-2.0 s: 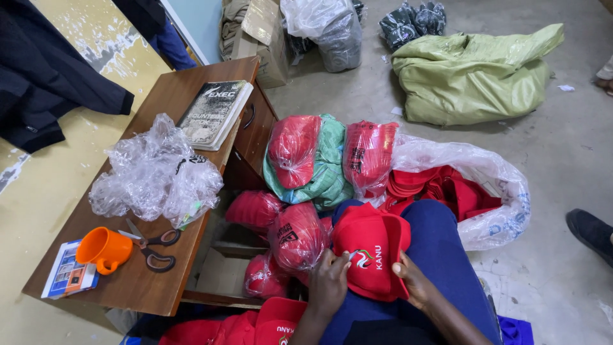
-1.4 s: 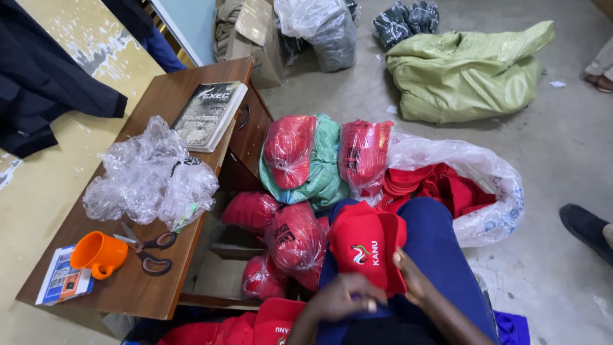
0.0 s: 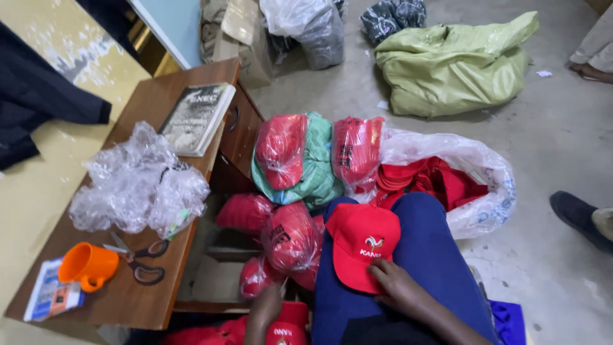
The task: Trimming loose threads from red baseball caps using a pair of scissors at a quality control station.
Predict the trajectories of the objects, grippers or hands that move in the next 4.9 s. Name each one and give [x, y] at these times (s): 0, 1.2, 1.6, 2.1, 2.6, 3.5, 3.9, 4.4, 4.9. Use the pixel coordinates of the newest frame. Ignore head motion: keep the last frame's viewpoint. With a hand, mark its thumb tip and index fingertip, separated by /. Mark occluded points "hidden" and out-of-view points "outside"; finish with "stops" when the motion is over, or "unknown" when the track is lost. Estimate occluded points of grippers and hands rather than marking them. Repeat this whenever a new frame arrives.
small dark thread snips: hidden [295, 247] [309, 251] hidden hidden [354, 259] [353, 256] [356, 266] [357, 262]
left hand: [282, 289]/[283, 293] [304, 242]/[309, 244] [315, 242]/[319, 245] [338, 255]/[340, 245] [339, 264]/[339, 237] [358, 264]/[350, 244] [355, 263]/[350, 245] [359, 272]/[353, 251] [362, 269]/[354, 250]
right hand: [377, 300]/[367, 269] [394, 239]/[381, 237] [431, 237]/[386, 228] [398, 251]/[374, 226] [381, 239]/[359, 240] [376, 249]/[362, 242] [375, 253]/[362, 246] [377, 237]/[357, 240] [377, 238]/[361, 244]

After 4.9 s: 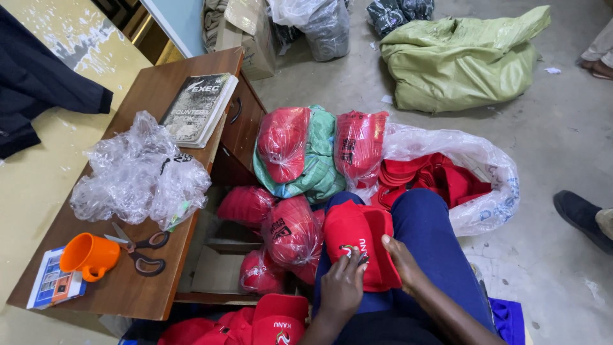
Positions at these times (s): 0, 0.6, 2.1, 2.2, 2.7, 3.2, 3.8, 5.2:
small dark thread snips: [360, 260] [357, 254] [358, 254] [359, 255] [356, 258] [363, 261] [364, 259] [343, 249]
left hand: [365, 267]/[357, 247] [363, 263]/[357, 246] [363, 263]/[359, 246] [361, 262]/[357, 244] [364, 269]/[359, 249] [366, 269]/[360, 249] [366, 266]/[361, 248] [342, 256]/[344, 243]
right hand: [381, 236]/[365, 241] [381, 236]/[372, 248] [384, 241]/[373, 250] [386, 239]/[363, 239] [386, 234]/[364, 235] [385, 233]/[361, 237] [384, 232]/[360, 240] [393, 247]/[360, 242]

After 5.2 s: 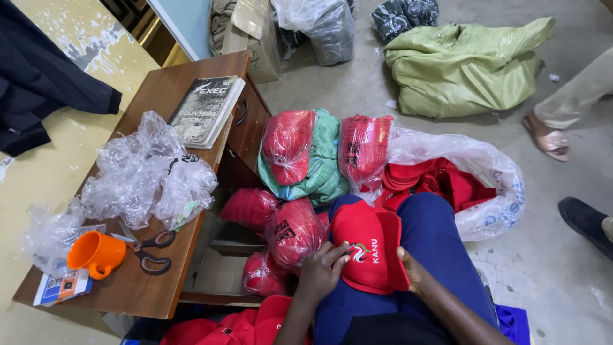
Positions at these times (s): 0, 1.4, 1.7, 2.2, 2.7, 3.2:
left hand: [346, 257]/[348, 244] [343, 255]/[346, 244] [356, 264]/[357, 250] stops
right hand: [398, 249]/[364, 244] [394, 248]/[364, 240] [385, 245]/[364, 237] stops

